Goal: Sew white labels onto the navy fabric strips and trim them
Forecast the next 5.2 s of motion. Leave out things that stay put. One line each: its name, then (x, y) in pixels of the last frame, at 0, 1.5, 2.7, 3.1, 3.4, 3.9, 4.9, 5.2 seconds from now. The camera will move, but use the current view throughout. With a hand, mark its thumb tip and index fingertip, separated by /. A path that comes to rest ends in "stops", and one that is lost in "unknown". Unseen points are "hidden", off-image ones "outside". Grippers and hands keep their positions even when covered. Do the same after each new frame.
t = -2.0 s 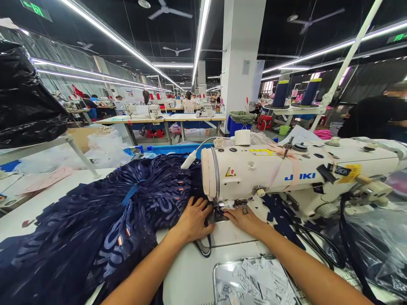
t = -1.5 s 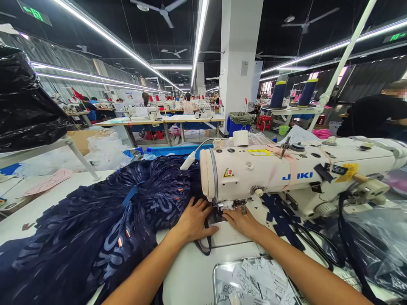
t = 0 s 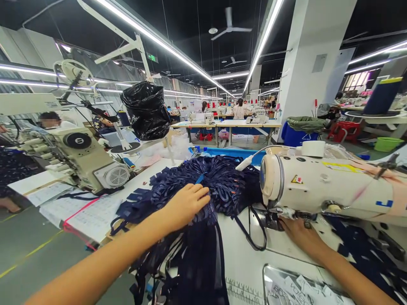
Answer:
navy fabric piece with strap: hidden hidden (276, 234) (276, 232) (246, 214) (247, 215) (247, 217) (248, 218)
small navy fabric tab: hidden hidden hidden hidden (298, 218) (289, 221) (272, 224) (272, 228)
left hand: (196, 204)/(209, 200) (216, 219)/(225, 214) (278, 223)/(275, 230) (276, 223)/(278, 229) (264, 231)/(273, 237) (263, 239)/(274, 237) (261, 241)/(271, 243) (262, 240)/(271, 240)

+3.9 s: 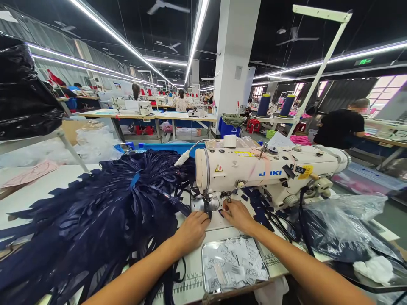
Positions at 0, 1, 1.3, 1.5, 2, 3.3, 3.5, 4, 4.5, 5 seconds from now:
navy fabric piece with strap: (188, 213) (188, 216) (189, 216) (189, 214) (194, 211) (196, 212) (196, 211) (196, 208) (202, 205) (205, 204)
small navy fabric tab: (221, 206) (209, 213) (209, 217) hidden hidden hidden hidden hidden hidden hidden
left hand: (202, 230)/(210, 225) (201, 233)/(208, 230) (201, 232)/(209, 228) (204, 228)/(210, 224) (208, 222)/(212, 219) (210, 222)/(213, 218) (210, 220)/(213, 217) (211, 217)/(213, 213) (196, 215)/(205, 214) (200, 217)/(209, 213)
right hand: (223, 211)/(223, 210) (214, 213)/(211, 216) (213, 219)/(210, 222) (215, 216)/(210, 216) (219, 212)/(209, 209) (219, 212)/(210, 209) (220, 211)/(210, 207) (220, 209)/(209, 205) (214, 214)/(207, 211) (216, 213)/(208, 212)

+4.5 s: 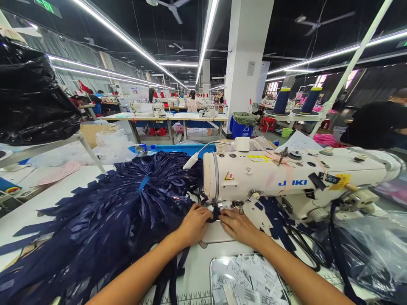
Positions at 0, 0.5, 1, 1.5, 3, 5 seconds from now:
left hand: (205, 223)/(214, 222) (209, 226)/(219, 222) (208, 225)/(216, 222) (208, 224)/(216, 220) (205, 213)/(213, 207) (188, 248)/(185, 258)
right hand: (224, 223)/(217, 219) (226, 222)/(218, 221) (224, 223)/(218, 219) (223, 224)/(217, 219) (222, 213)/(221, 214) (261, 206)/(259, 208)

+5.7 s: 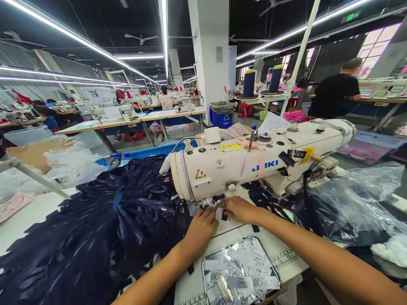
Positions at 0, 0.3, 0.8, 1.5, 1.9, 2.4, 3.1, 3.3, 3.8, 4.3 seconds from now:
navy fabric piece with strap: (189, 224) (189, 225) (199, 226) (199, 225) (198, 222) (200, 217) (201, 213) stops
small navy fabric tab: (225, 215) (224, 216) (209, 218) (207, 218) hidden hidden hidden hidden hidden hidden
left hand: (212, 224)/(214, 230) (203, 241)/(211, 235) (202, 247)/(210, 241) (205, 243)/(209, 242) (204, 242)/(208, 235) (207, 235)/(211, 226) (209, 226)/(210, 217) (207, 229)/(211, 218) (198, 225)/(204, 223) (199, 234)/(207, 223)
right hand: (225, 212)/(219, 214) (221, 215)/(222, 212) (213, 219)/(212, 222) (210, 218)/(210, 223) (212, 226)/(205, 226) (220, 217)/(206, 215) (219, 212)/(206, 211) (216, 213)/(206, 209) (210, 221)/(204, 219) (213, 222)/(204, 221)

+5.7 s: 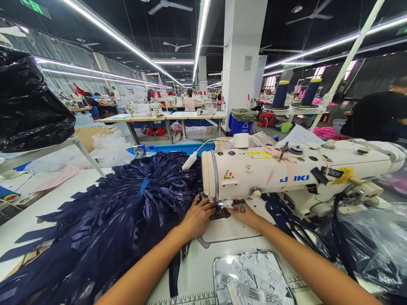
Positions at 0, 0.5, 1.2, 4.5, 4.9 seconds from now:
right hand: (224, 205)/(219, 204) (226, 210)/(226, 215) (224, 212)/(222, 212) (262, 222)/(265, 228) (267, 228)/(268, 224)

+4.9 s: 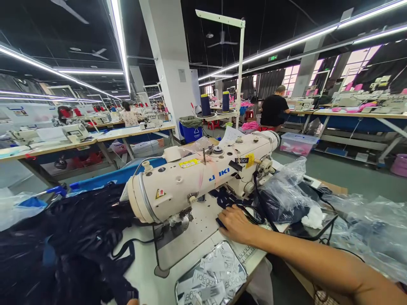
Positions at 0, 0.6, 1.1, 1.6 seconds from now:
navy fabric piece with strap: hidden hidden (172, 237) (171, 250)
small navy fabric tab: hidden hidden (225, 208) (190, 236)
right hand: (221, 227)/(222, 223) (243, 201)/(244, 204) (230, 215)/(230, 218) (195, 234)/(191, 236)

